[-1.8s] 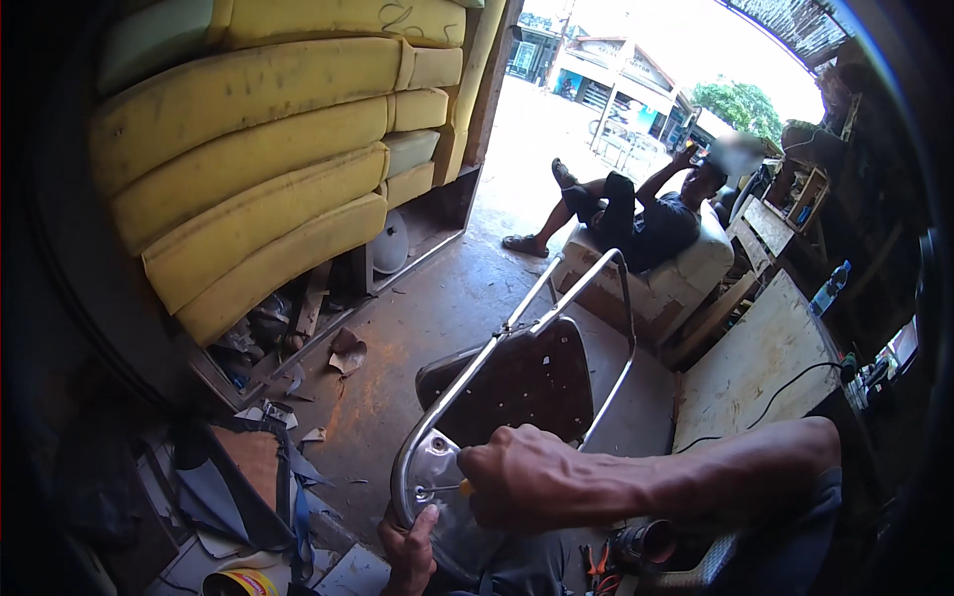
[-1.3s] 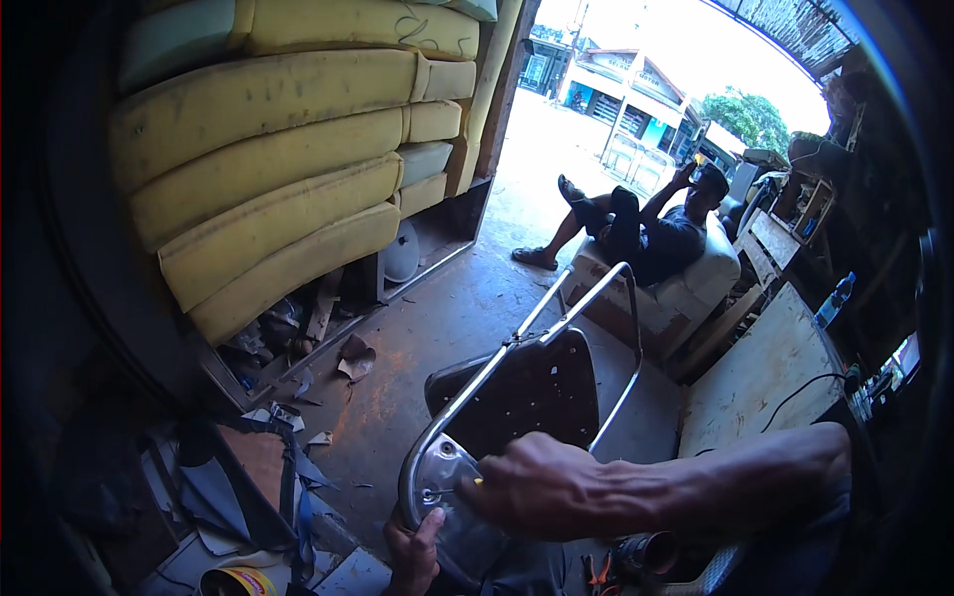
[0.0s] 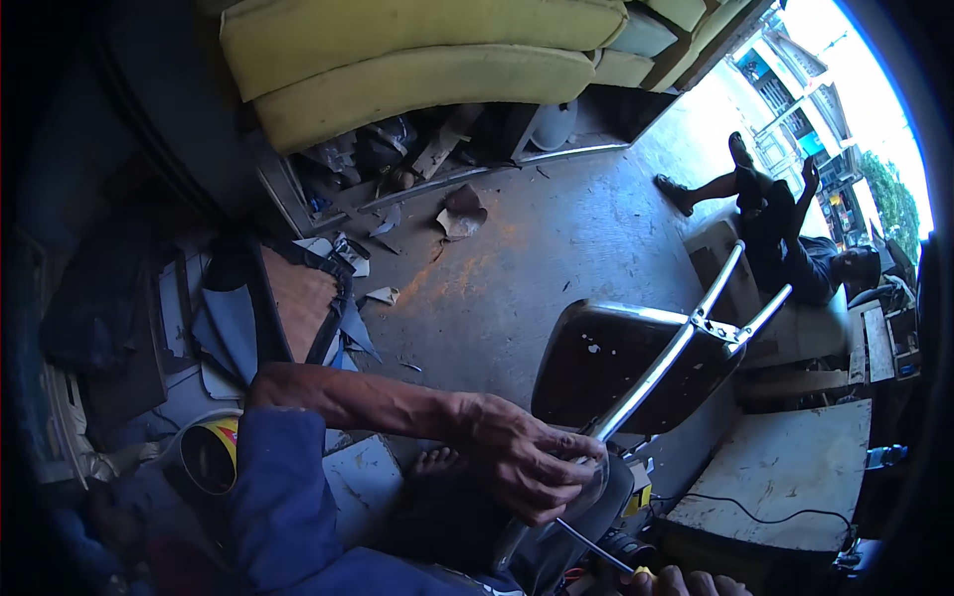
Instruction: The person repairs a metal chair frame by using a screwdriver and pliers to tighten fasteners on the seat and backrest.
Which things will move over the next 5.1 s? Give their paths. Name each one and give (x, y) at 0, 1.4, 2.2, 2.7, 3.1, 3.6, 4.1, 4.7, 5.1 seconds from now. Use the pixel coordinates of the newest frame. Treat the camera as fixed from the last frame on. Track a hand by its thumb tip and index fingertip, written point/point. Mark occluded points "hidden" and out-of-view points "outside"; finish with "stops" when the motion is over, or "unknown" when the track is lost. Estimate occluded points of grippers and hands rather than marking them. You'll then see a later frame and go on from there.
chrome folding chair frame with brown seat: (619, 405) (632, 391) (641, 403) (643, 401) (640, 400) (628, 408) (639, 414) (639, 422) (646, 426)
yellow-handled screwdriver: (638, 572) (630, 573) (631, 588) outside (617, 581) (647, 550) (601, 483) (591, 502) (520, 526)
left hand: (558, 482)/(573, 503) (552, 481)/(551, 495) (547, 486)/(550, 503) (544, 482)/(550, 500) (542, 477)/(550, 493) (493, 491)/(495, 437) (487, 485)/(512, 482) (480, 474)/(499, 485) (483, 476)/(503, 479)
right hand: outside/(653, 575) outside/(652, 572) outside/(628, 586) outside/(638, 584) outside/(618, 573) (641, 576)/(655, 548) (572, 501)/(588, 488) (563, 514)/(577, 500) (526, 529)/(545, 510)

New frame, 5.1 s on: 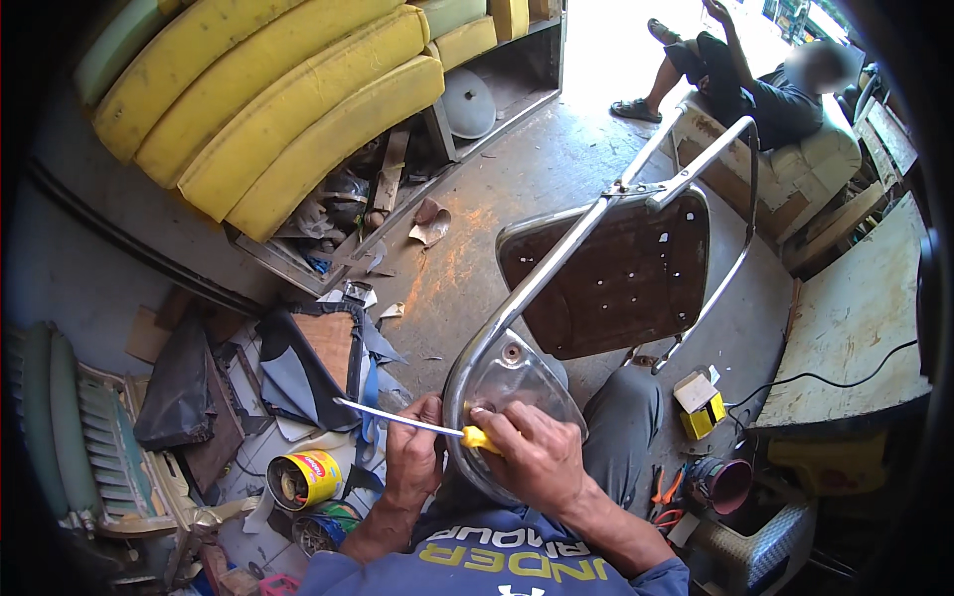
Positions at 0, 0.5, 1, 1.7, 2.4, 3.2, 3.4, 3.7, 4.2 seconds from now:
yellow-handled screwdriver: (467, 435) (597, 378) (604, 408) (615, 414) (679, 420) (636, 471) stops
left hand: (432, 399)/(458, 401) (479, 432)/(475, 410) (470, 430)/(465, 405) (464, 412)/(460, 383) (457, 403)/(452, 381) (454, 399)/(446, 376) (461, 410)/(451, 383) (459, 411)/(449, 385) (432, 397)/(426, 372)
right hand: (483, 442)/(479, 412) (566, 401)/(580, 401) (584, 427)/(595, 420) (589, 430)/(599, 422) (656, 425)/(656, 426) (623, 476)/(626, 478) (631, 475)/(636, 477) (628, 476)/(636, 477) (623, 472)/(635, 471)

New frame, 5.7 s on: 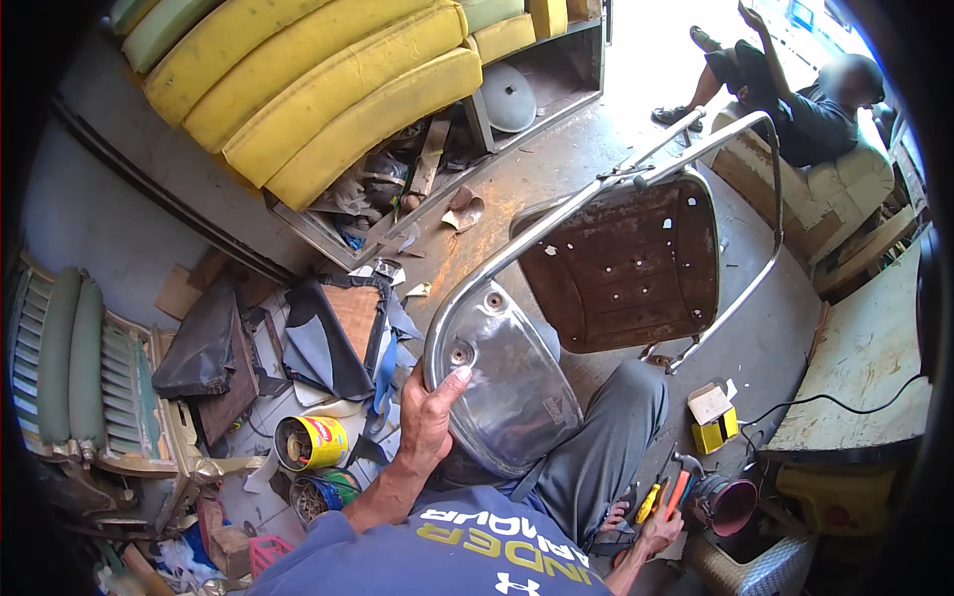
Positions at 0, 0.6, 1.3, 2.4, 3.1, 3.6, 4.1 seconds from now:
chrome folding chair frame with brown seat: (589, 298) (581, 287) (585, 287) (607, 287) stops
orange-handled hammer: (678, 489) (679, 502) (680, 510) stops
left hand: (465, 375)/(458, 350) (443, 362)/(435, 336) (443, 362)/(423, 331) (612, 477)/(613, 466) (614, 478)/(615, 467) (617, 479)/(616, 470) (627, 486)/(625, 477)
right hand: (665, 505)/(667, 513) (658, 512)/(670, 510) (642, 474)/(647, 470) (610, 485)/(618, 470) outside outside (572, 562)/(577, 562)

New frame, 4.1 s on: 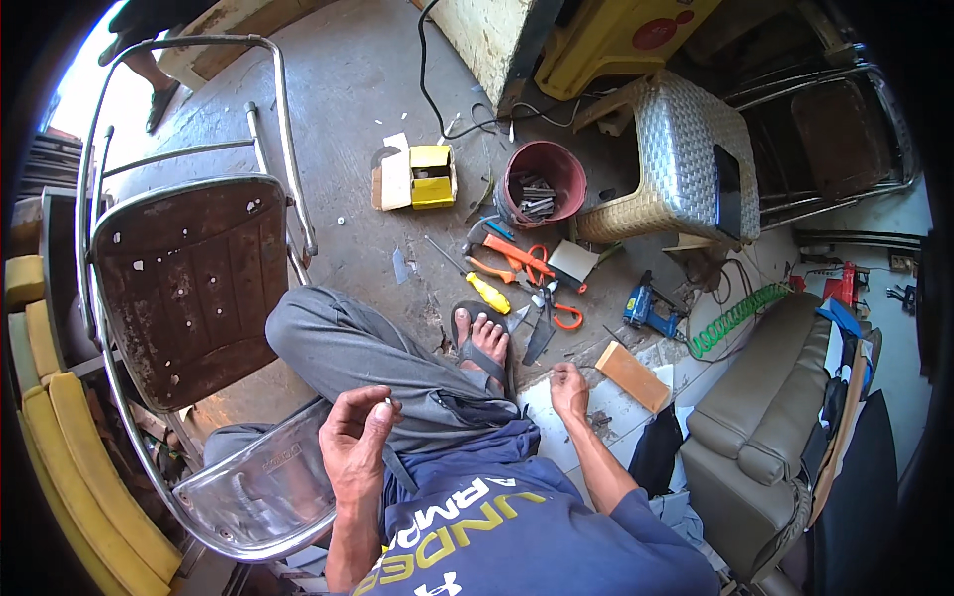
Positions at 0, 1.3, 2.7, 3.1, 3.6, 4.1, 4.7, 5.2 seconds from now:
yellow-handled screwdriver: (473, 279) (470, 280) (339, 216) (383, 288) (341, 345) (320, 480) (311, 494) (315, 481)
small metal screw: (388, 402) (349, 396) (360, 409) (373, 306) (344, 358) (246, 427) (248, 451) (268, 454)
left hand: (387, 407)/(384, 394) (342, 403)/(345, 388) (355, 414)/(358, 400) (349, 357)/(348, 341) (343, 369)/(338, 349) (246, 441)/(238, 416) (248, 465)/(239, 443) (265, 458)/(263, 445)
right hand: (549, 375)/(553, 368) (481, 298)/(485, 282) (342, 225)/(347, 215) (378, 292)/(368, 292) (350, 356)/(347, 348) (377, 442)/(339, 402) (371, 453)/(337, 428) (376, 429)/(340, 425)

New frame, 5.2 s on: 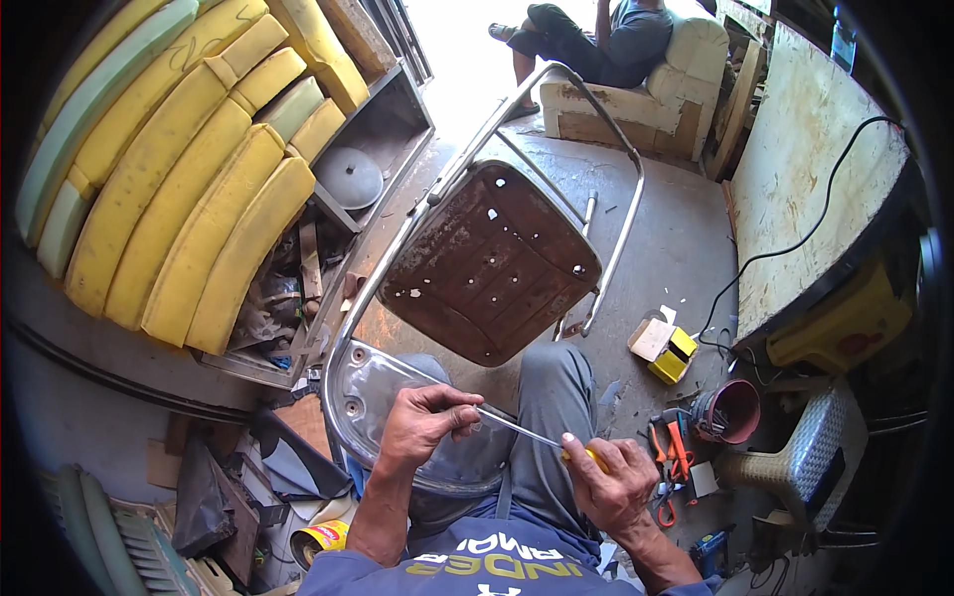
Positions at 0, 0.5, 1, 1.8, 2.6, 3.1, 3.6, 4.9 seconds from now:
yellow-handled screwdriver: (568, 448) (577, 452) (579, 452) (582, 452) (630, 461) (627, 463) (625, 463) hidden
small metal screw: (475, 408) (490, 419) (532, 460) (533, 422) (526, 436) (523, 451) (539, 453) hidden
left hand: (474, 408)/(476, 400) (492, 422)/(495, 412) (541, 458)/(544, 449) (527, 426)/(535, 415) (526, 440)/(529, 428) (526, 454)/(526, 446) (539, 455)/(539, 446) (556, 467)/(554, 462)
right hand: (572, 461)/(569, 438) (569, 458)/(577, 445) (527, 479)/(527, 469) (575, 461)/(572, 442) (556, 453)/(563, 443) (553, 461)/(562, 456) (553, 460)/(565, 459) (577, 468)/(578, 459)

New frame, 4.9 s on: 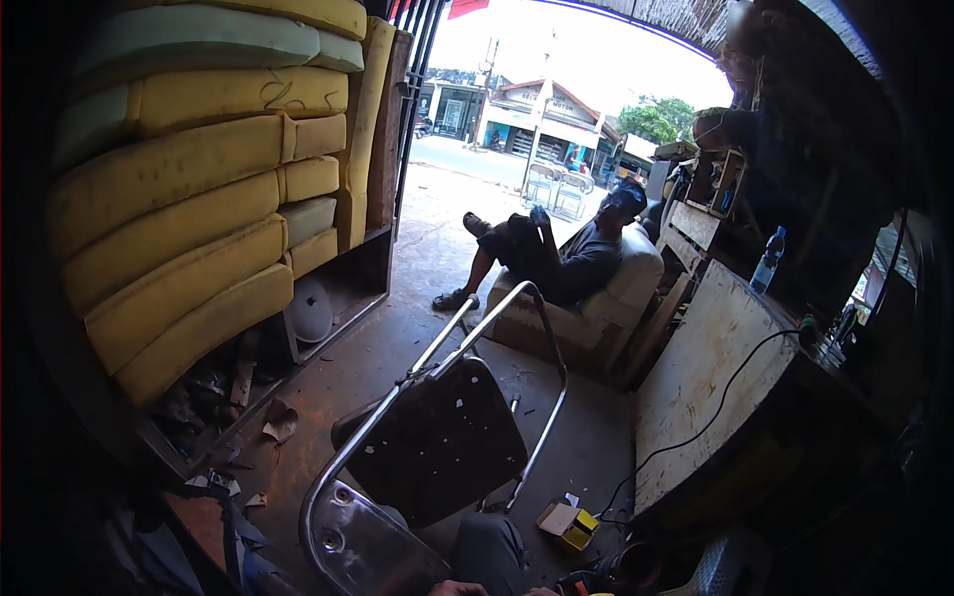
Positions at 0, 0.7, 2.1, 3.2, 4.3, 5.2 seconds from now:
yellow-handled screwdriver: hidden outside hidden hidden hidden (518, 566)
small metal screw: hidden hidden hidden (493, 569) (535, 562) (469, 533)
left hand: outside outside (510, 591)/(509, 590) (488, 565)/(492, 566) (526, 563)/(536, 555) (466, 535)/(469, 527)
right hand: outside outside outside/(517, 592) (540, 570)/(543, 571) (544, 562)/(548, 556) (500, 567)/(510, 555)

